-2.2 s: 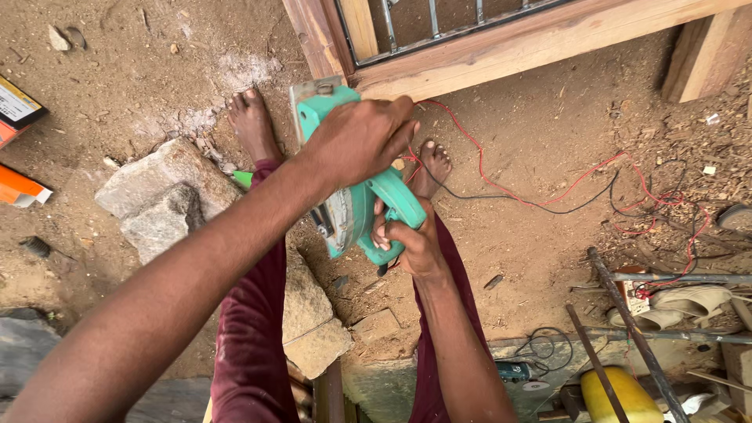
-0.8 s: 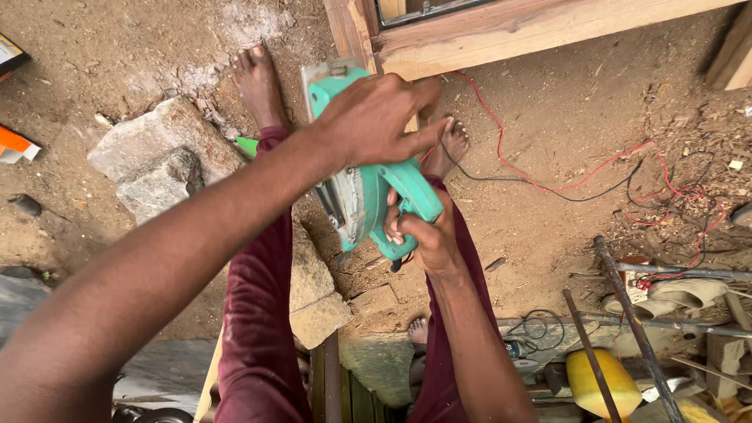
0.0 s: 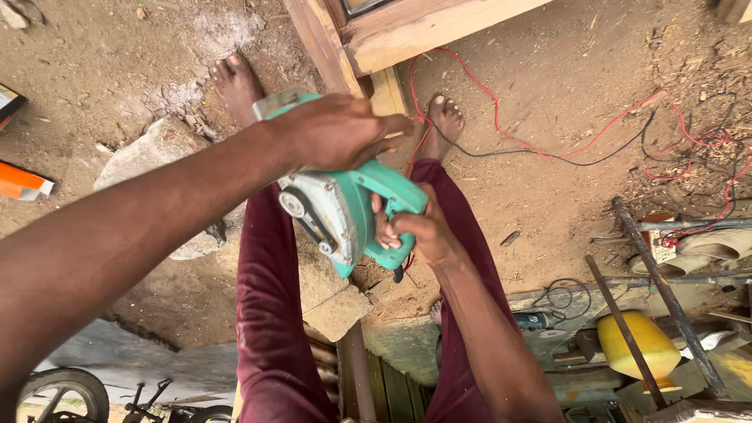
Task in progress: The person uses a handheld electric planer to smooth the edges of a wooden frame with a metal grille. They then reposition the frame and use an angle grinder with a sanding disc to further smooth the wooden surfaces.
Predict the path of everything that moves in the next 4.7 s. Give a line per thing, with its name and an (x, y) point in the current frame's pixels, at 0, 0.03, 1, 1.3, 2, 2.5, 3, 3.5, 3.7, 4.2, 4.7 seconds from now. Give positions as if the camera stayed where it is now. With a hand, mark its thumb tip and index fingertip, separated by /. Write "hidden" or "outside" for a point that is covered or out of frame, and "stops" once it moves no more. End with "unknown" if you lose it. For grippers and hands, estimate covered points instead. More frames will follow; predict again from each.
teal electric hand planer: (337, 194) (333, 197) (328, 175) (460, 166) (371, 140) (369, 140) (340, 92) outside outside outside (321, 25)
red and black power cord: (535, 152) (535, 152) (535, 152) (339, 217) (404, 292) (392, 291) (382, 278) (389, 237) (394, 213) (373, 177) (363, 231)
left hand: (383, 149)/(401, 129) (382, 156)/(399, 134) (377, 127)/(368, 114) (327, 180)/(369, 165) (409, 333)/(414, 323) (419, 313)/(414, 303) (414, 294)/(403, 290) (397, 259)/(388, 257) (386, 241)/(380, 241) (363, 216)/(357, 204) (329, 232)/(335, 207)
right hand: (394, 227)/(377, 210) (393, 230)/(376, 213) (367, 234)/(359, 213) (517, 257)/(506, 221) (375, 177)/(377, 174) (373, 176)/(377, 168) (348, 141)/(353, 138) (296, 49)/(301, 52) outside outside (331, 78)/(339, 70)

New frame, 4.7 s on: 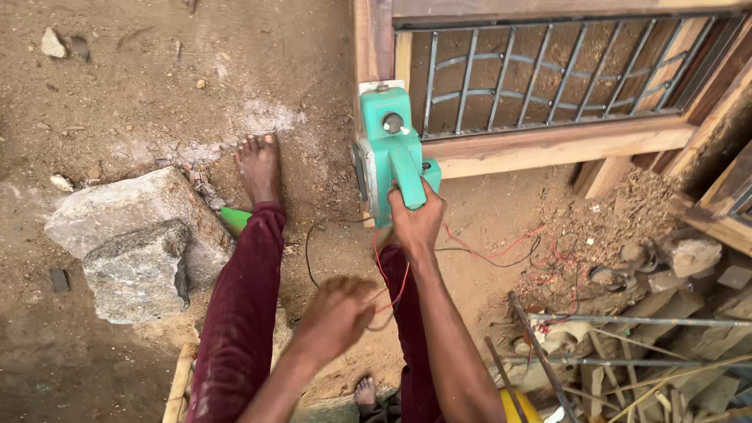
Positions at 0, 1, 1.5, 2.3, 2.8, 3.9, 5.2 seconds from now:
teal electric hand planer: (392, 153) (375, 244) (381, 246) (401, 234) (395, 243) (432, 233) (379, 59)
red and black power cord: (382, 308) (499, 247) (499, 247) (499, 247) (499, 247) (342, 299) (385, 278)
left hand: (375, 309)/(378, 287) (423, 234)/(392, 248) (422, 245)/(390, 256) (452, 199)/(430, 210) (451, 205)/(428, 224) (383, 261)/(386, 250) (390, 301)/(376, 283)
right hand: (394, 189)/(395, 183) (404, 294)/(406, 283) (411, 295)/(411, 283) (406, 287)/(407, 279) (404, 294)/(406, 288) (446, 292)/(443, 278) (377, 102)/(377, 104)

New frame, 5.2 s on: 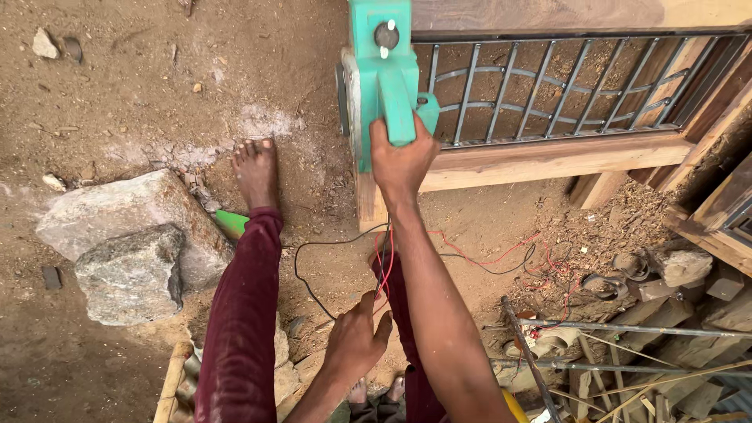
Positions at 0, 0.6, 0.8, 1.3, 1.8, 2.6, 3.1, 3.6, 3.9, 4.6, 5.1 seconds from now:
teal electric hand planer: (385, 80) (384, 81) (391, 173) (458, 393) hidden hidden hidden hidden outside outside outside
red and black power cord: (382, 288) (379, 288) (382, 321) (516, 291) stops
left hand: (385, 317)/(372, 297) (374, 306)/(366, 310) (384, 335)/(368, 339) (550, 407)/(520, 380) unknown
right hand: (382, 121)/(382, 123) (388, 105)/(391, 108) (389, 210)/(393, 204) outside/(445, 408) unknown

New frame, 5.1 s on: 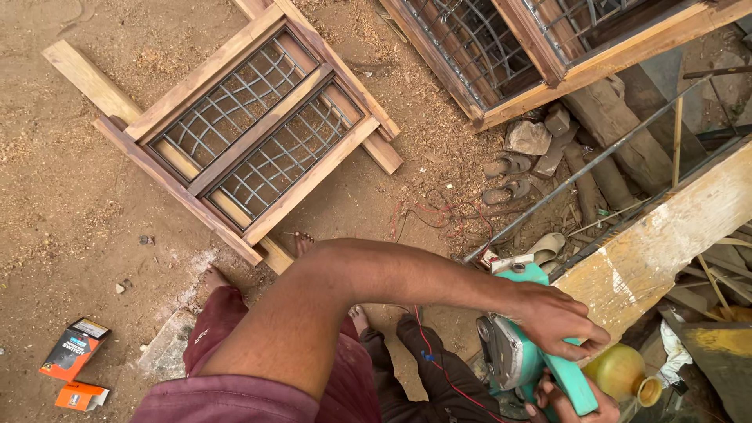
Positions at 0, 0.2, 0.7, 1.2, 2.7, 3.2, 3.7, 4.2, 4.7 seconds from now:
teal electric hand planer: (529, 341) (528, 345) (537, 374) hidden hidden hidden hidden hidden hidden
wooden window frame with metal grille: (261, 129) (261, 129) (261, 129) (261, 129) (261, 129) (261, 129) (261, 129) (248, 106) (252, 112)
left hand: (578, 355)/(579, 347) (579, 372)/(576, 361) (567, 358)/(597, 330) (96, 250)/(102, 247) outside outside (201, 2)/(210, 8) (230, 72)/(234, 62) (235, 78)/(236, 66)
right hand: (546, 386)/(545, 373) (556, 393)/(551, 381) (561, 398)/(554, 386) (452, 379)/(462, 365) (267, 95)/(274, 89) (76, 91)/(84, 94) (106, 52)/(111, 57) (190, 103)/(193, 117) (199, 101)/(187, 105)

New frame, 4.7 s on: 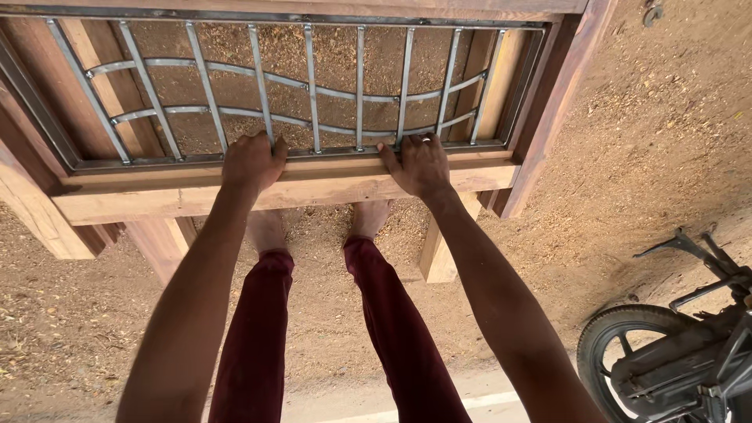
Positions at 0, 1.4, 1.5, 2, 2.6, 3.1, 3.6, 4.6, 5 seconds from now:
wooden window frame with metal grille: (305, 53) (269, 421) outside outside hidden outside hidden outside hidden
left hand: (286, 139)/(268, 153) outside outside outside/(223, 409) unknown
right hand: (383, 148)/(401, 154) outside outside outside unknown

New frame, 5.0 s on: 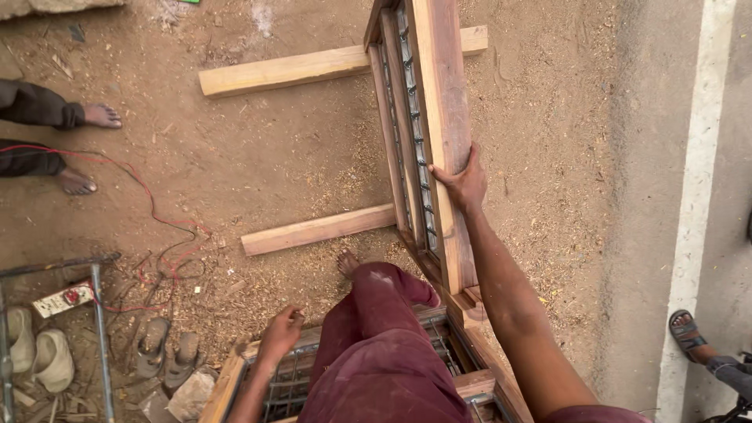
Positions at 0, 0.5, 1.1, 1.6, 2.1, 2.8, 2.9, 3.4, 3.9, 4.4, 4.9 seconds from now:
wooden window frame with metal grille: (423, 147) (401, 106) (392, 112) (383, 125) (399, 124) (462, 105) (465, 105) (463, 103) (457, 91) (457, 77) (465, 69)
left hand: (302, 317)/(303, 313) (359, 120)/(363, 114) (363, 84)/(350, 70) (344, 84)/(311, 67) (385, 73)/(375, 66) (457, 65)/(455, 57) (458, 60)/(447, 54) (436, 57)/(422, 50) (438, 36)/(425, 35) (434, 22)/(419, 19) (451, 14)/(437, 9)
right hand: (424, 172)/(469, 145) (402, 180)/(454, 152) (380, 155)/(376, 169) (371, 157)/(353, 180) (390, 160)/(387, 176) (442, 153)/(432, 174) (451, 148)/(440, 169) (453, 143)/(435, 160) (445, 136)/(432, 159) (447, 120)/(434, 145) (458, 115)/(446, 143)

